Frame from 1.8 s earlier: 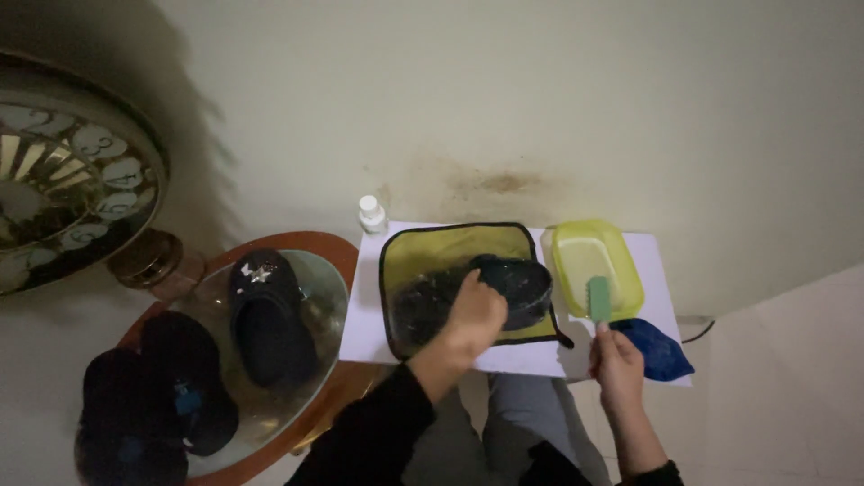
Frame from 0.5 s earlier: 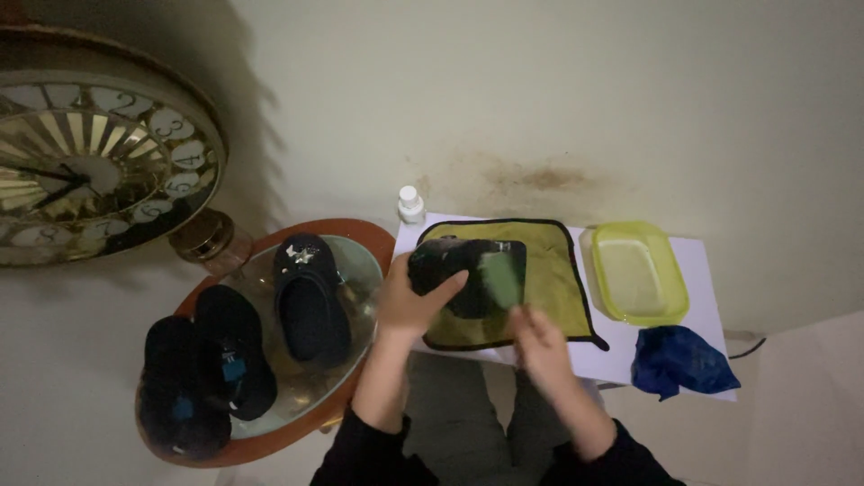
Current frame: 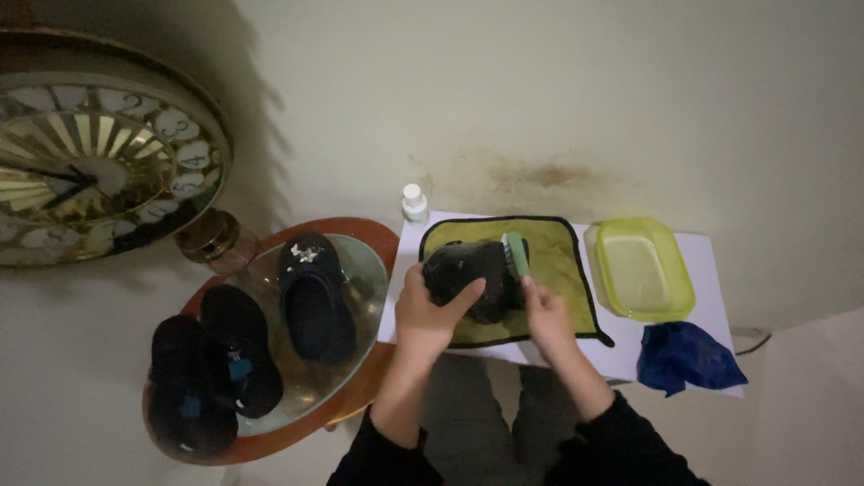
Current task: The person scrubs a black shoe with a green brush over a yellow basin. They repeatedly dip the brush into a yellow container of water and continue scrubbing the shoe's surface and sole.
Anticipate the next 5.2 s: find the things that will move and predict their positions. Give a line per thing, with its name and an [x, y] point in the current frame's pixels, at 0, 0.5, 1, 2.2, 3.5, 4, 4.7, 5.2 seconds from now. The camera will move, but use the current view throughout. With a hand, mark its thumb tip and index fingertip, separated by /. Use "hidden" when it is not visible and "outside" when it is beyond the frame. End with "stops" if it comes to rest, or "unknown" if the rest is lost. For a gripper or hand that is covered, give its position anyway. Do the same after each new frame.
black perforated clog with heel strap: [470, 278] [471, 275] [467, 276] [496, 301] [511, 288] [497, 278] [509, 279] [503, 286]
green scrub brush: [517, 259] [501, 277] [533, 272] [575, 279] [681, 265] [632, 268] [534, 306] [584, 276]
left hand: [484, 275]/[428, 263] [475, 272]/[424, 263] [447, 280]/[407, 275] [464, 325]/[433, 294] [465, 329]/[464, 292] [450, 337]/[440, 281] [484, 296]/[457, 291] [487, 298]/[457, 302]
right hand: [521, 280]/[522, 291] [519, 328]/[506, 310] [543, 300]/[538, 321] [578, 305]/[586, 301] [681, 287]/[688, 292] [637, 297]/[632, 292] [550, 346]/[545, 334] [586, 315]/[584, 301]

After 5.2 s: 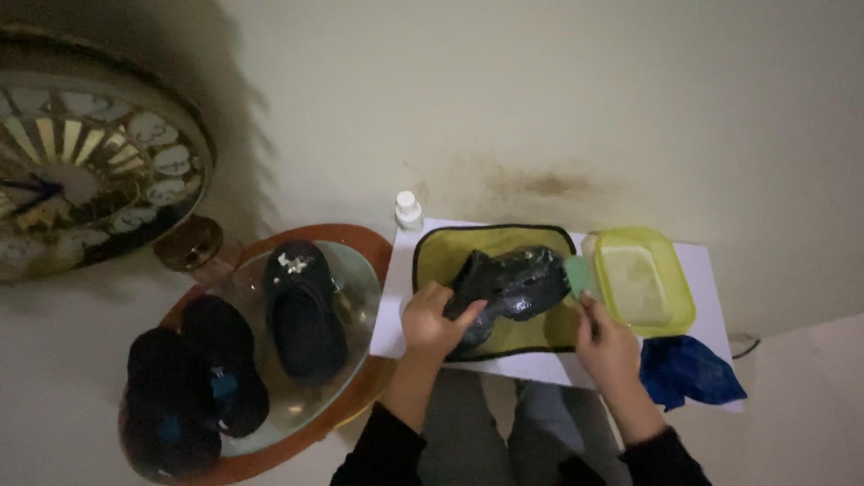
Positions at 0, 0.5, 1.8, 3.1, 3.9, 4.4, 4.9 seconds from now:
green scrub brush: [579, 278] [516, 309] [523, 311] [521, 297] [548, 270] [523, 314] [579, 280]
right hand: [581, 318]/[580, 303] [531, 353]/[532, 345] [529, 341]/[541, 346] [531, 318]/[545, 340] [554, 300]/[562, 310] [531, 338]/[549, 359] [585, 302]/[588, 309]

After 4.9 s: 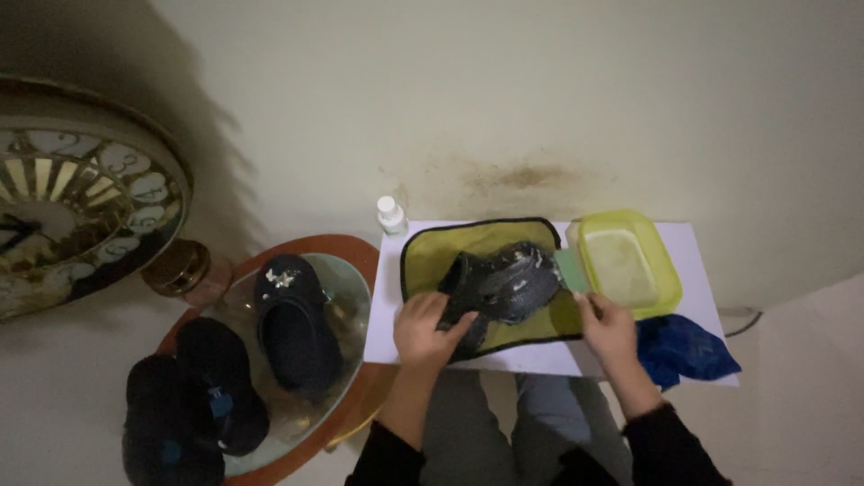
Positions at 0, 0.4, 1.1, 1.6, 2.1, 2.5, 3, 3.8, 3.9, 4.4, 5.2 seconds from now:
green scrub brush: [572, 273] [540, 274] [497, 293] [548, 295] [546, 292] [534, 310] [551, 292] [556, 263] [524, 285] [522, 282] [511, 311]
left hand: [475, 318]/[449, 304] [470, 311]/[449, 302] [476, 322]/[453, 295] [477, 328]/[456, 301] [475, 327]/[458, 303] [502, 283]/[466, 264] [487, 299]/[486, 293] [487, 297]/[473, 276] [490, 298]/[474, 279] [491, 300]/[480, 280] [479, 292]/[481, 266]
right hand: [580, 295]/[585, 300] [540, 305]/[554, 305] [506, 324]/[508, 338] [560, 326]/[566, 329] [555, 323]/[554, 322] [543, 338]/[552, 348] [560, 320]/[569, 322] [557, 289]/[569, 297] [524, 314]/[531, 325] [527, 308]/[537, 315] [517, 342]/[526, 345]

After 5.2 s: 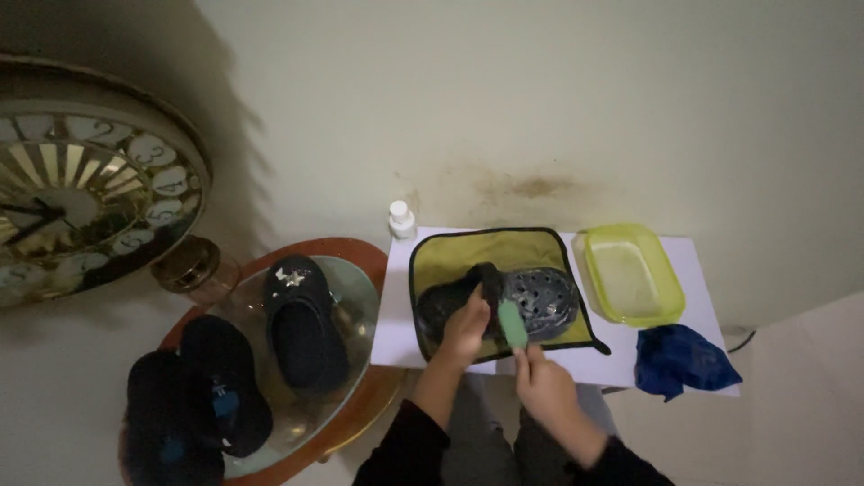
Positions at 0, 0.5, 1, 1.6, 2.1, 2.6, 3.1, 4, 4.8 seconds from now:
green scrub brush: [513, 325] [525, 303] [530, 311] [564, 290] [542, 315] [572, 272] [547, 281] [503, 324] [498, 339]
left hand: [484, 305]/[484, 280] [505, 312]/[502, 300] [501, 319]/[487, 319] [506, 325]/[486, 302] [506, 326]/[490, 304] [502, 325]/[490, 306] [503, 312]/[490, 297] [453, 282]/[496, 281] [418, 283]/[488, 281]
right hand: [517, 357]/[526, 360] [521, 331]/[528, 346] [532, 339]/[551, 360] [568, 320]/[572, 329] [545, 346]/[555, 357] [577, 292]/[582, 296] [548, 305]/[552, 317] [507, 358]/[513, 366] [501, 368]/[513, 368]

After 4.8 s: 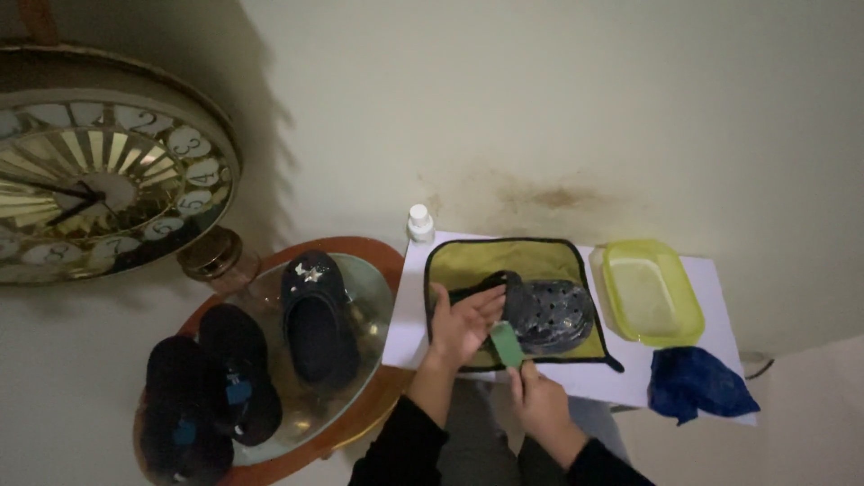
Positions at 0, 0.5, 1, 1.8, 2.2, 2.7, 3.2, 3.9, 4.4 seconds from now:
black perforated clog with heel strap: [513, 315] [514, 315] [512, 321] [513, 331] [513, 336] [516, 335] [516, 332] [512, 330] [509, 326]
green scrub brush: [508, 347] [522, 312] [656, 281] [555, 278] [500, 295] [507, 290] [499, 310] [506, 292] [550, 298]
left hand: [431, 286]/[501, 288] [427, 286]/[501, 289] [530, 312]/[503, 291] [499, 320]/[492, 319] [496, 333]/[494, 338] [494, 341]/[493, 337] [495, 338]/[493, 341] [497, 337]/[493, 338] [490, 316]/[488, 306]
right hand: [510, 375]/[522, 377] [523, 343]/[533, 352] [650, 306]/[668, 303] [573, 295]/[576, 288] [525, 306]/[525, 304] [529, 303]/[541, 307] [524, 323]/[521, 321] [525, 315]/[526, 314] [569, 320]/[568, 318]

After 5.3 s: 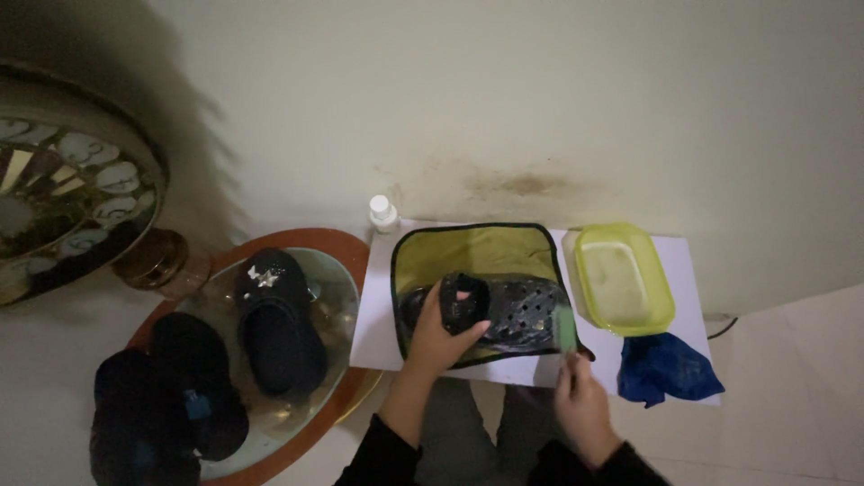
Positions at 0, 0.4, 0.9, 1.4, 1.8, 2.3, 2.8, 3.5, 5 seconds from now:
green scrub brush: [566, 331] [553, 332] [534, 320] [544, 306] [538, 311] [537, 337] [554, 318] [557, 293] [518, 299]
left hand: [486, 323]/[466, 295] [487, 322]/[473, 298] [485, 326]/[472, 303] [485, 323]/[465, 290] [485, 318]/[471, 297] [485, 317]/[457, 271] [488, 313]/[481, 320] [485, 318]/[452, 267] [499, 312]/[487, 277]
right hand: [563, 370]/[565, 360] [542, 377]/[540, 370] [548, 361]/[545, 361] [541, 350]/[536, 338] [545, 361]/[538, 336] [551, 374]/[547, 362] [563, 363]/[562, 336] [556, 342]/[558, 321] [516, 339]/[517, 324]

